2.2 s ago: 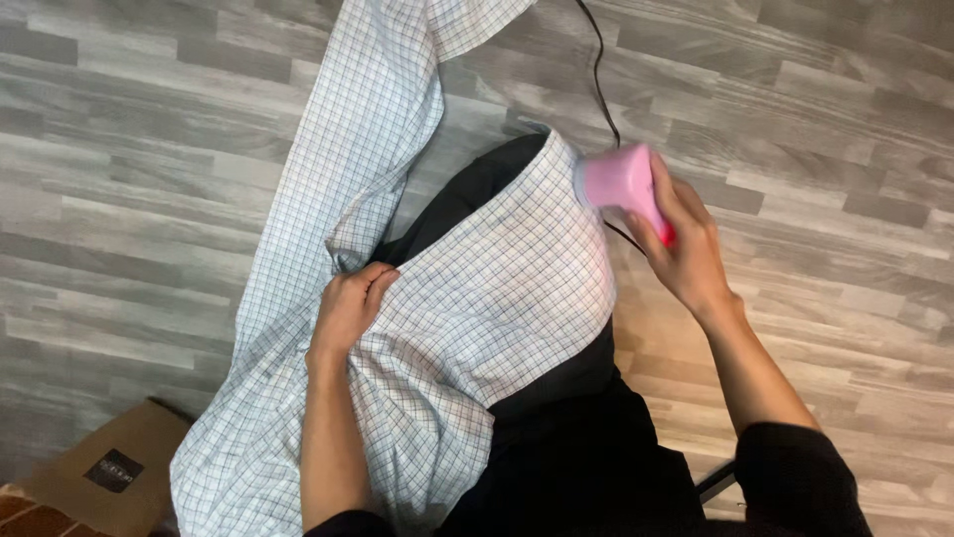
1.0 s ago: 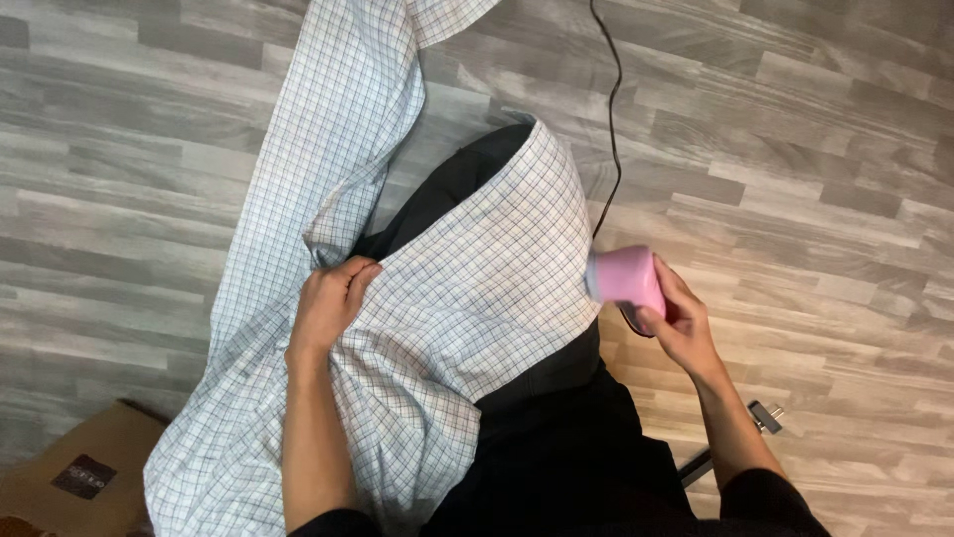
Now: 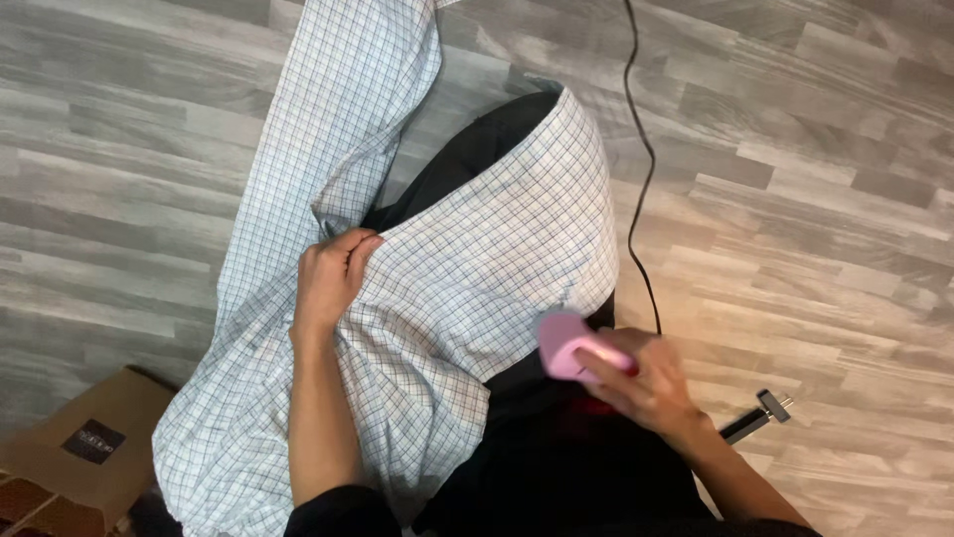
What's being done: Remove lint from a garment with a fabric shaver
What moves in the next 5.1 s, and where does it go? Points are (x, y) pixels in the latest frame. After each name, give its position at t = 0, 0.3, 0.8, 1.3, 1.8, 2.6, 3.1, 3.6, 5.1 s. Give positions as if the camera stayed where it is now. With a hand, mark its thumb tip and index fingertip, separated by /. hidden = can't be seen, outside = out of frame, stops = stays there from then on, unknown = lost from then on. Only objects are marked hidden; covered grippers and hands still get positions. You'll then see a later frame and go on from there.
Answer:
pink fabric shaver: (574, 348) (583, 339) (609, 318) (639, 281) (641, 266) (627, 287) (629, 298) (619, 292) (617, 127)
left hand: (377, 245)/(381, 249) (487, 363)/(481, 340) (466, 395)/(471, 394) (452, 399)/(464, 399) (450, 405)/(466, 408) (396, 444)/(416, 452) (393, 447)/(414, 451) (398, 442)/(415, 448) (396, 438)/(412, 450)
right hand: (600, 376)/(593, 362) (588, 375)/(585, 355) (614, 361)/(644, 324) (639, 322)/(674, 281) (647, 300)/(671, 256) (630, 323)/(659, 279) (623, 335)/(656, 301) (611, 333)/(647, 302) (618, 181)/(661, 114)

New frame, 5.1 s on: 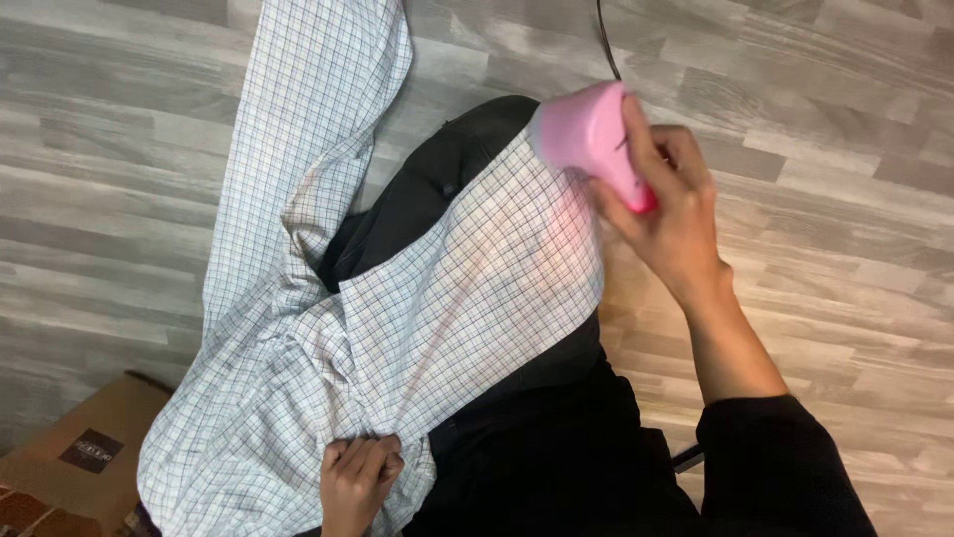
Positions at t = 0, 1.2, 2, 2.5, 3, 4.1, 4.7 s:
pink fabric shaver: (589, 134) (615, 317) (560, 338) (482, 324) (610, 137) (588, 139) (543, 163)
right hand: (592, 192)/(635, 121) (623, 350)/(652, 316) (582, 369)/(578, 350) (507, 332)/(479, 329) (619, 189)/(653, 120) (609, 187)/(625, 115) (562, 210)/(550, 149)

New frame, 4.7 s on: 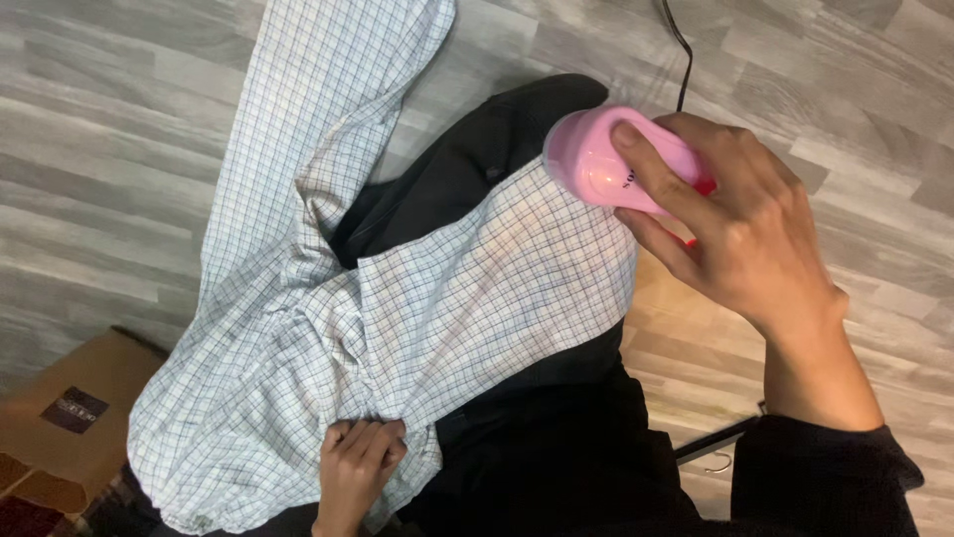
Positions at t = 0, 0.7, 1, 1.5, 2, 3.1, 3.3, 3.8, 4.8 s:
pink fabric shaver: (611, 158) (647, 203) (665, 222) (575, 323) (591, 272) (615, 266) (576, 290) (502, 303) (601, 273)
white and blue checkered pants: (349, 283) (339, 302) (336, 313) (309, 312) (318, 313) (313, 312) (317, 311) (325, 314) (313, 299)
left hand: (385, 438)/(403, 446) (625, 371)/(629, 382) (628, 369)/(633, 372) (464, 298)/(473, 288) (451, 301)/(468, 297) (449, 305)/(463, 307) (446, 334)/(441, 327) (396, 318)/(402, 318) (395, 314)/(405, 311)
right hand: (620, 211)/(626, 144) (663, 247)/(673, 195) (676, 267)/(705, 216) (594, 343)/(597, 333) (596, 311)/(602, 293) (618, 303)/(641, 275) (592, 317)/(597, 294) (515, 331)/(510, 306) (607, 302)/(609, 278)

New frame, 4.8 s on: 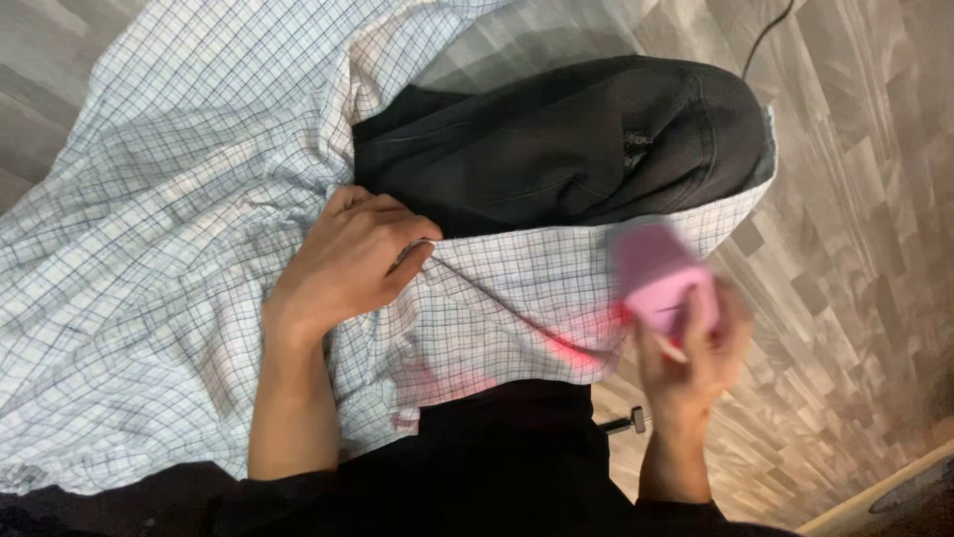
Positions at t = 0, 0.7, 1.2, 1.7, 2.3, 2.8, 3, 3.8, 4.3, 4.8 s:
pink fabric shaver: (663, 280) (710, 267) (586, 276) (513, 274) (668, 275) (767, 246) (761, 251) (796, 206) (795, 183) (764, 250)
right hand: (645, 308)/(686, 290) (675, 303)/(746, 283) (577, 313)/(610, 290) (512, 309)/(523, 279) (654, 305)/(711, 288) (733, 289)/(820, 257) (730, 290)/(815, 263) (788, 251)/(835, 200) (799, 229)/(808, 183) (742, 298)/(813, 243)

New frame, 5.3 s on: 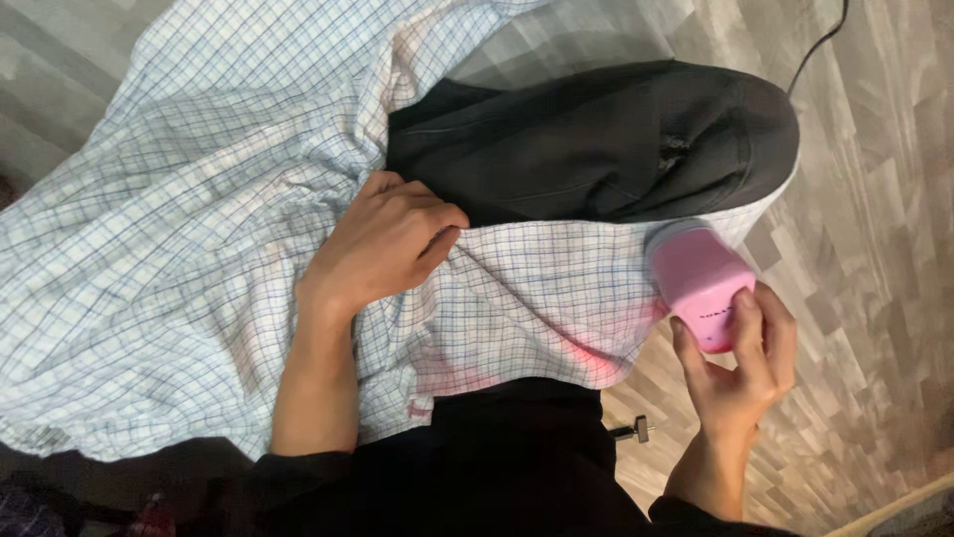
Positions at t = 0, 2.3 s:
pink fabric shaver: (702, 280) (725, 221)
white and blue checkered pants: (352, 186) (183, 514)
left hand: (458, 236)/(461, 250) outside
right hand: (683, 323)/(744, 301) (721, 272)/(738, 208)

